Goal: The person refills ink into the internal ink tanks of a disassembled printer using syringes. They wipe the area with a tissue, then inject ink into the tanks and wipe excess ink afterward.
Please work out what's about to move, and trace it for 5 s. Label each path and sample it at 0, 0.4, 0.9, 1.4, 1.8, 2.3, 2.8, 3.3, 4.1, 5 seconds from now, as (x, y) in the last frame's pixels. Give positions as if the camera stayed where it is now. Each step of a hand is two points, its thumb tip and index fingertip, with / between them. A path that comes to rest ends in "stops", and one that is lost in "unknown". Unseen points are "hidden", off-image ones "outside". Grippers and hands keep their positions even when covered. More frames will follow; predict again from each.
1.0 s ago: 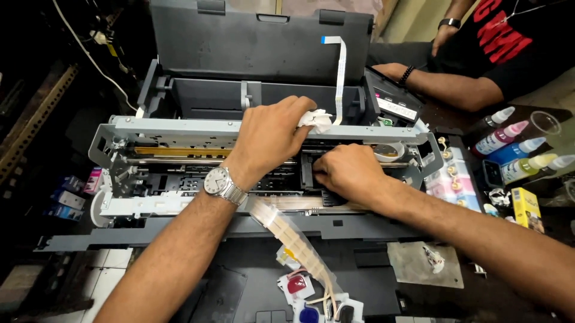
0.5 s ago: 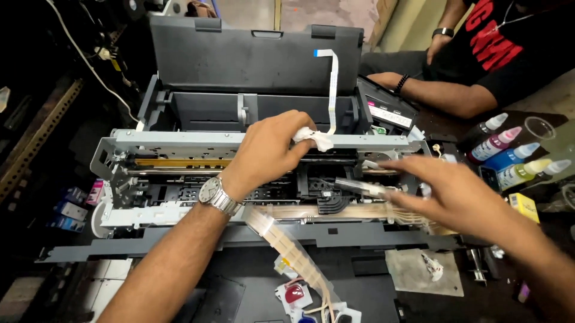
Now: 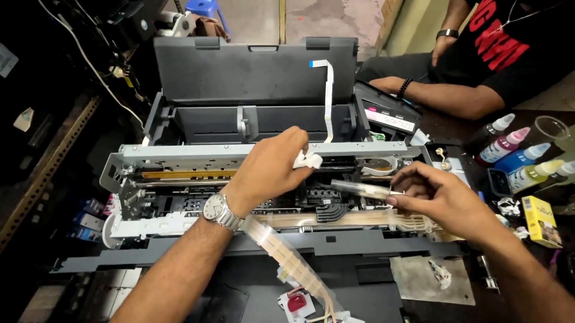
crumpled white tissue: (307, 161) (311, 174) hidden hidden hidden hidden hidden hidden hidden hidden
clear plastic syringe with white plunger: (367, 189) (372, 186) (374, 192) (374, 192) (374, 192) (374, 192) (377, 191) (374, 191) (374, 192) (379, 194)
left hand: (308, 168)/(300, 154) (324, 175)/(318, 174) (323, 196)/(309, 190) (328, 201)/(308, 191) (330, 202)/(307, 192) (333, 202)/(306, 193) (333, 200)/(307, 192) (333, 201)/(307, 193) (333, 200)/(307, 194) (321, 195)/(304, 194)
right hand: (391, 204)/(392, 188) (399, 190)/(401, 187) (404, 196)/(415, 194) (404, 197)/(417, 194) (401, 195)/(422, 193) (400, 195)/(424, 193) (402, 196)/(424, 192) (398, 195)/(429, 193) (395, 196)/(440, 191) (401, 200)/(444, 196)

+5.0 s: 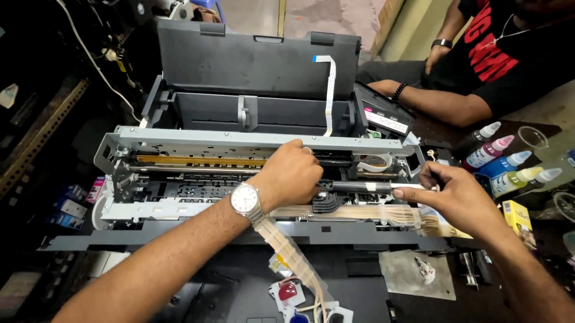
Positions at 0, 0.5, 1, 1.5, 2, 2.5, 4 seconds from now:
crumpled white tissue: hidden hidden hidden hidden hidden (456, 175) (293, 141)
clear plastic syringe with white plunger: (374, 188) (370, 196) (371, 195) (375, 193) (434, 180) (567, 188) outside
left hand: (317, 186)/(300, 185) (322, 176)/(310, 184) (319, 182)/(304, 186) (316, 184)/(304, 184) (344, 171)/(337, 171) (428, 191)/(423, 188) (316, 130)/(303, 132)
right hand: (395, 193)/(436, 191) (394, 215)/(398, 192) (390, 209)/(389, 196) (394, 204)/(392, 194) (461, 193)/(465, 180) outside outside

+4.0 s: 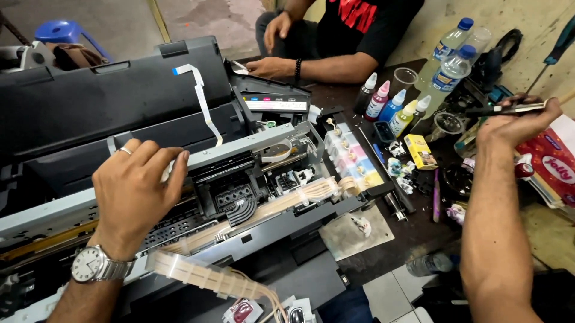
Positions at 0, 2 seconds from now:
crumpled white tissue: (168, 170) (246, 183)
clear plastic syringe with white plunger: (505, 109) (427, 138)
left hand: (188, 150)/(176, 157) (256, 199)/(245, 153)
right hand: (552, 102)/(534, 100) (478, 150)/(470, 129)

